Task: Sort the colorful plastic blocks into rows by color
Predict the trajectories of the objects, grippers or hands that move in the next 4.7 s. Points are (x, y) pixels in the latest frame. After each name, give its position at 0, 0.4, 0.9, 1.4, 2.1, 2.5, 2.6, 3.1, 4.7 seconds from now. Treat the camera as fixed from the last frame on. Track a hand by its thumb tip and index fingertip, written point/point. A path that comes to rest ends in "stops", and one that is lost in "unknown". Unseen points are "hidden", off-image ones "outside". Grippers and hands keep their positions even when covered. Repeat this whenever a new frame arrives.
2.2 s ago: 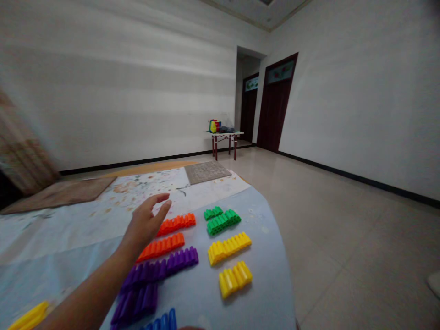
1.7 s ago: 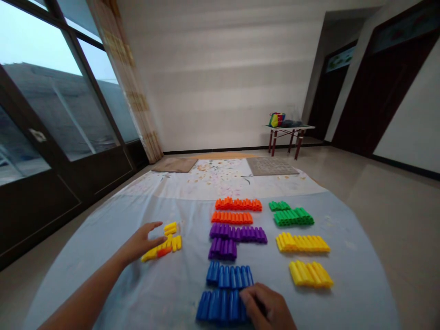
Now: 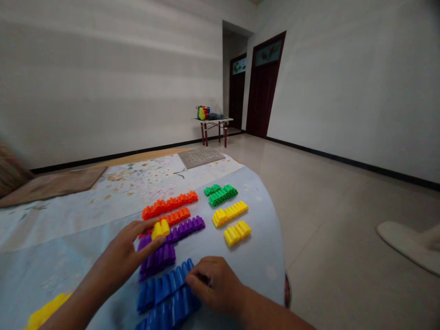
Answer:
small yellow block piece: (161, 229) (217, 221) (234, 227) (234, 227) hidden hidden hidden hidden hidden
left hand: (161, 240)/(158, 224) (216, 231)/(214, 214) (240, 237)/(234, 224) (242, 236)/(234, 223) (235, 230)/(228, 218) (233, 239)/(228, 225) (233, 239)/(228, 225) (234, 237)/(227, 225) (50, 300)/(49, 303)
right hand: (189, 279)/(188, 289) (188, 279)/(193, 290) (187, 282)/(182, 270) (188, 282)/(180, 268) (189, 279)/(190, 284) (191, 278)/(185, 279) (191, 279)/(184, 279) (191, 279)/(185, 280) (191, 283)/(191, 291)

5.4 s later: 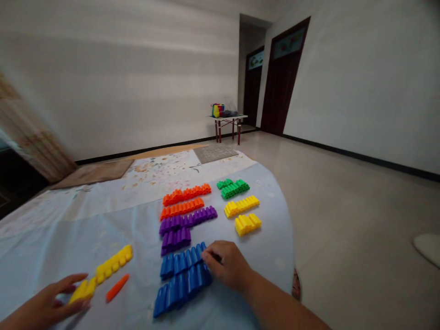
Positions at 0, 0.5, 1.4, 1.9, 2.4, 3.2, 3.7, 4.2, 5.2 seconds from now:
short strip of yellow blocks: (108, 269) hidden hidden hidden (108, 267) (114, 267) (109, 277) (166, 243) (240, 200)
right hand: (204, 255)/(208, 266) (203, 255)/(203, 262) (196, 258)/(190, 244) (200, 258)/(203, 264) (203, 260)/(204, 270) (203, 257)/(205, 268) (203, 257)/(204, 268) (219, 253)/(218, 262) (224, 252)/(221, 258)

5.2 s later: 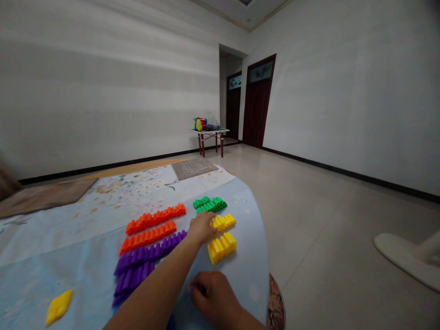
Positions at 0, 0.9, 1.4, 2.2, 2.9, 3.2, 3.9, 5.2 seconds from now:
pair of yellow blocks: (59, 307) (59, 307) (60, 315) outside (216, 218) hidden hidden hidden
left hand: (215, 230)/(216, 218) outside (58, 322)/(74, 299) outside/(49, 328) (219, 222)/(215, 213) (230, 221)/(225, 212) (181, 217)/(181, 215) outside
right hand: (195, 290)/(192, 298) (190, 297)/(189, 306) (189, 297)/(191, 305) (192, 295)/(191, 304) (193, 293)/(189, 299) (194, 295)/(185, 300) (191, 294)/(189, 302) (163, 310)/(165, 314)

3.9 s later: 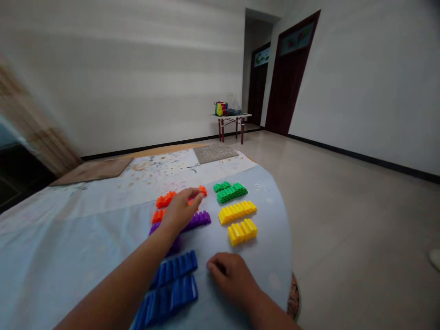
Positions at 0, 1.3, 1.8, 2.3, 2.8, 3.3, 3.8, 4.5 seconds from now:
single orange block: (61, 327) (61, 327) (110, 293) (160, 216) (174, 211) (170, 212) (173, 211) hidden
left hand: (203, 198)/(202, 196) (91, 275)/(101, 271) (84, 281)/(97, 272) (90, 279)/(101, 272) (94, 278)/(103, 272) stops
right hand: (211, 267)/(209, 273) (187, 277)/(189, 279) (124, 290)/(124, 277) (172, 219)/(163, 208) (183, 214)/(174, 206) (180, 217)/(172, 209) (182, 215)/(174, 209) (165, 204)/(158, 196)

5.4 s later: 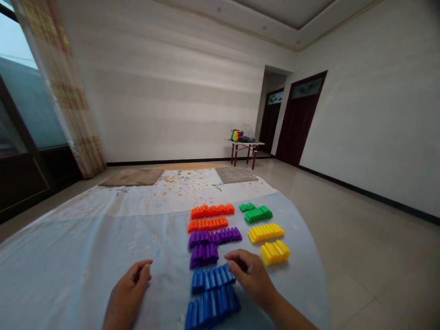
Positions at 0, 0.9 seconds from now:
left hand: (150, 265)/(152, 264) (162, 303)/(162, 299)

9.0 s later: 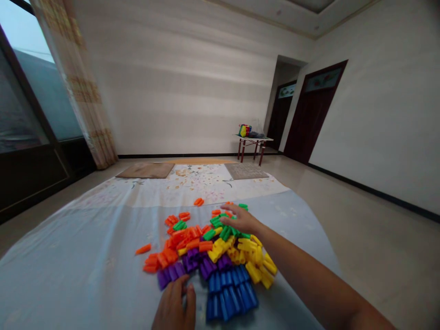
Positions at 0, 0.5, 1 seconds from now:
long row of purple blocks: (210, 264) (210, 264) (199, 256)
thick row of blue blocks: (232, 302) (236, 298) (246, 314)
long row of yellow blocks: (234, 248) (235, 247) (213, 236)
short row of yellow blocks: (261, 270) (266, 284) (252, 286)
left hand: (188, 287)/(188, 280) (223, 317)/(215, 273) (217, 288)/(211, 256)
right hand: (222, 220)/(219, 208) (244, 267)/(247, 232) (213, 251)/(218, 225)

